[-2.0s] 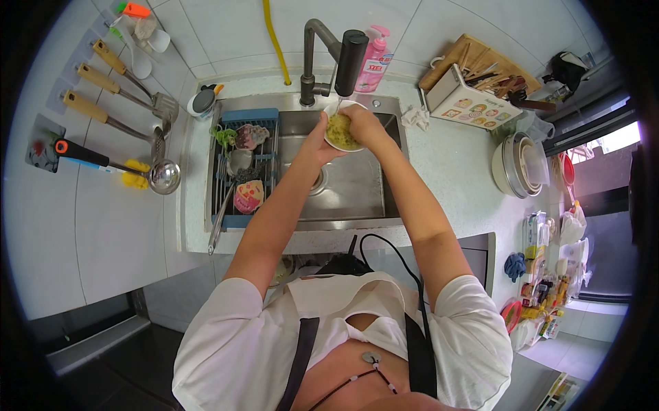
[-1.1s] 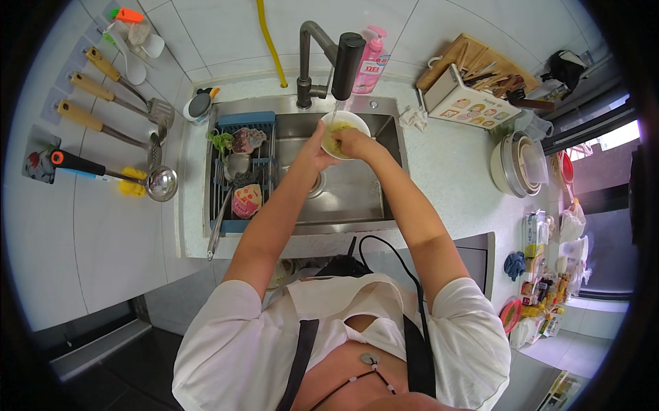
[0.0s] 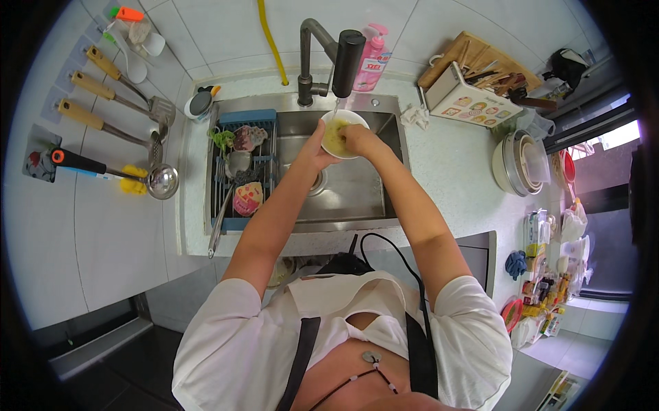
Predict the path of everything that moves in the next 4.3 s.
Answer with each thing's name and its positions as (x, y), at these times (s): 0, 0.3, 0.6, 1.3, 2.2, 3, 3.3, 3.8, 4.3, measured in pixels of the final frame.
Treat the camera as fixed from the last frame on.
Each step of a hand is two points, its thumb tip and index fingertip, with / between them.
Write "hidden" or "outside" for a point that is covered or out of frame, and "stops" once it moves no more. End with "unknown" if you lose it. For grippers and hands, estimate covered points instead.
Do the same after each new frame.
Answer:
small white bowl of yellow-green beans: (344, 135) (343, 133) (344, 133) (338, 131) (332, 129) (329, 130) (330, 130) (308, 134) (289, 132)
left hand: (321, 119)/(338, 125) (320, 119)/(338, 124) (318, 117)/(336, 122) (314, 117)/(332, 121) (308, 115)/(329, 116) (306, 116)/(326, 117) (305, 116)/(321, 116) (283, 123)/(294, 119) (263, 123)/(270, 117)
right hand: (346, 142)/(342, 139) (341, 130)/(332, 124) (343, 141)/(340, 136) (333, 138)/(328, 132) (333, 133)/(329, 125) (346, 129)/(340, 122) (366, 140)/(367, 134) (366, 166)/(363, 155) (357, 166)/(351, 157)

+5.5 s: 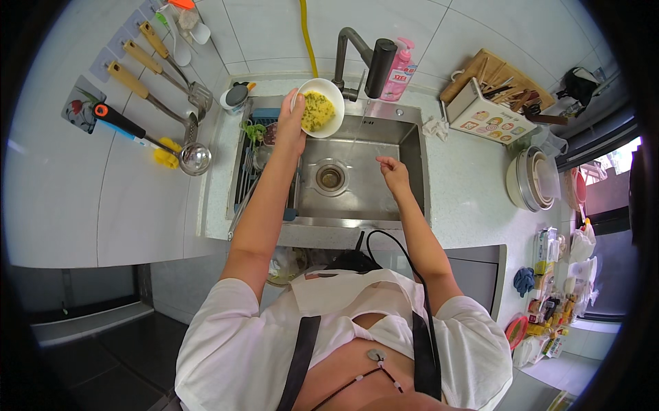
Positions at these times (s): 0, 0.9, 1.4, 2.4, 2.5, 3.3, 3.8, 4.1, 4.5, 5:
small white bowl of yellow-green beans: (319, 108) (328, 106) (344, 122) (357, 133) (358, 133) (363, 135) stops
left hand: (299, 96)/(300, 90) (307, 93)/(309, 88) (318, 114)/(336, 114) (335, 119)/(350, 124) (337, 120)/(351, 124) (342, 121)/(360, 126) (346, 123)/(362, 132) unknown
right hand: (383, 168)/(378, 160) (386, 170)/(382, 164) (401, 178)/(397, 170) (411, 144)/(406, 137) (395, 135)/(387, 126) (368, 134)/(356, 126) (364, 145)/(356, 142) (372, 137)/(365, 131) (363, 138)/(352, 132) (364, 138)/(355, 132)

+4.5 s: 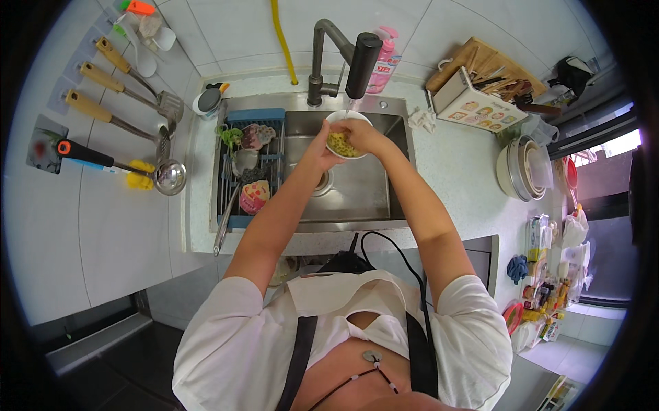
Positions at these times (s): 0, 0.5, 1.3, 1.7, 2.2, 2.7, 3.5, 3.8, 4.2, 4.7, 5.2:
small white bowl of yellow-green beans: (348, 135) (346, 135) (345, 133) (346, 132) (346, 135) (344, 133) (346, 133) (349, 134) (344, 133) (337, 133) (327, 130)
left hand: (325, 119)/(344, 125) (323, 120)/(341, 125) (322, 117)/(342, 120) (322, 117)/(342, 121) (323, 119)/(341, 124) (320, 120)/(340, 125) (322, 119)/(341, 122) (324, 118)/(344, 123) (321, 119)/(341, 123) (316, 117)/(337, 121) (302, 118)/(321, 119)
right hand: (346, 136)/(333, 130) (346, 136)/(337, 130) (347, 149)/(337, 151) (345, 138)/(332, 129) (348, 142)/(347, 139) (347, 143)/(337, 144) (342, 143)/(335, 127) (340, 144)/(335, 135) (344, 146)/(338, 130) (342, 135)/(336, 129) (335, 115)/(333, 114)

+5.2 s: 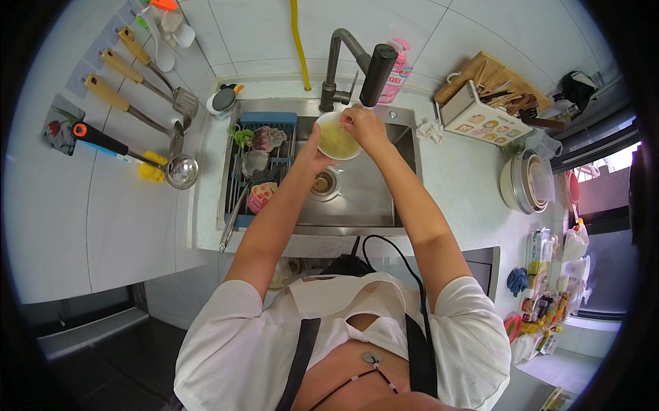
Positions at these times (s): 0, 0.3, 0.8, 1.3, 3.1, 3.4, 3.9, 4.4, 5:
small white bowl of yellow-green beans: (339, 136) (342, 135) (349, 134) (345, 134) (306, 140) (298, 134) (294, 127) (295, 122) (301, 117)
left hand: (316, 123)/(333, 125) (318, 122)/(336, 124) (328, 119)/(345, 122) (322, 119)/(340, 122) (283, 130)/(291, 125) (276, 124)/(282, 119) (273, 118)/(271, 112) (276, 111)/(272, 105) (283, 107)/(278, 99)
right hand: (347, 122)/(345, 121) (358, 125)/(349, 121) (358, 127)/(351, 125) (362, 124)/(355, 122) (370, 162)/(368, 158) stops

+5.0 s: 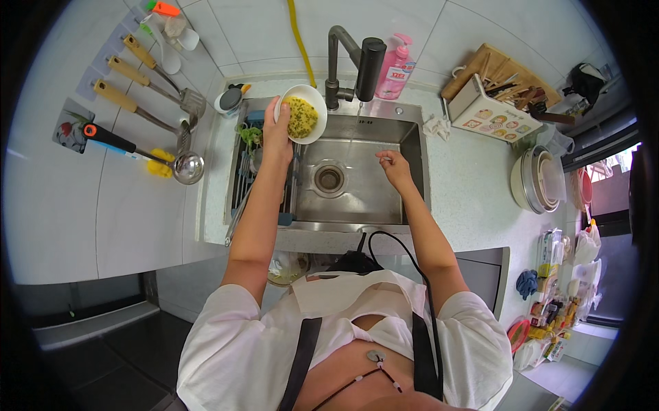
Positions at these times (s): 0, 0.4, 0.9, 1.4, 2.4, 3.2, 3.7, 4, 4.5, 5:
small white bowl of yellow-green beans: (303, 114) (320, 115) (336, 125) (350, 134) (361, 130) (365, 134) (364, 135) (362, 133) stops
left hand: (284, 104)/(280, 98) (296, 105)/(302, 100) unknown
right hand: (381, 159)/(378, 155) (390, 162)/(386, 158) (399, 165)/(396, 161) (388, 129)/(378, 121) (365, 127)/(361, 124) (363, 139)/(355, 135) (363, 138)/(353, 133) (366, 135)/(358, 131) (360, 147)/(350, 148) (361, 128)/(355, 121)

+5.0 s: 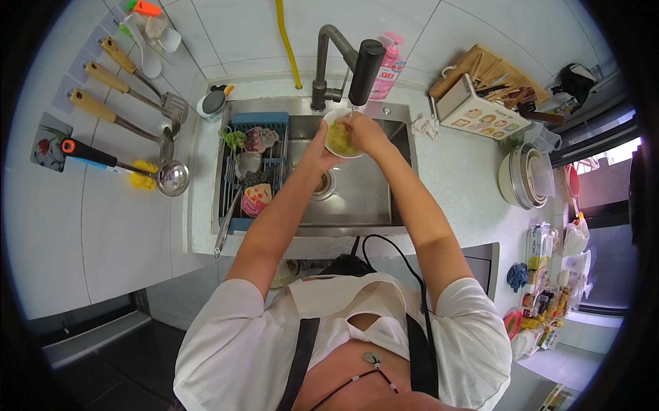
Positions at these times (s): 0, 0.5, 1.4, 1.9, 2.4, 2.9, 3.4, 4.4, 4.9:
left hand: (323, 119)/(343, 122) (321, 124)/(339, 128) (322, 121)/(342, 125) (320, 120)/(341, 123) (322, 125)/(341, 129) (318, 119)/(338, 120) (313, 119)/(332, 119) (312, 127)/(329, 128) (317, 128)/(334, 130)
right hand: (349, 130)/(343, 122) (342, 150)/(332, 143) (344, 151)/(335, 150) (343, 139)/(334, 131) (345, 149)/(338, 143) (357, 124)/(353, 122) (383, 149)/(375, 143) (387, 173)/(379, 166) (388, 174)/(381, 167)

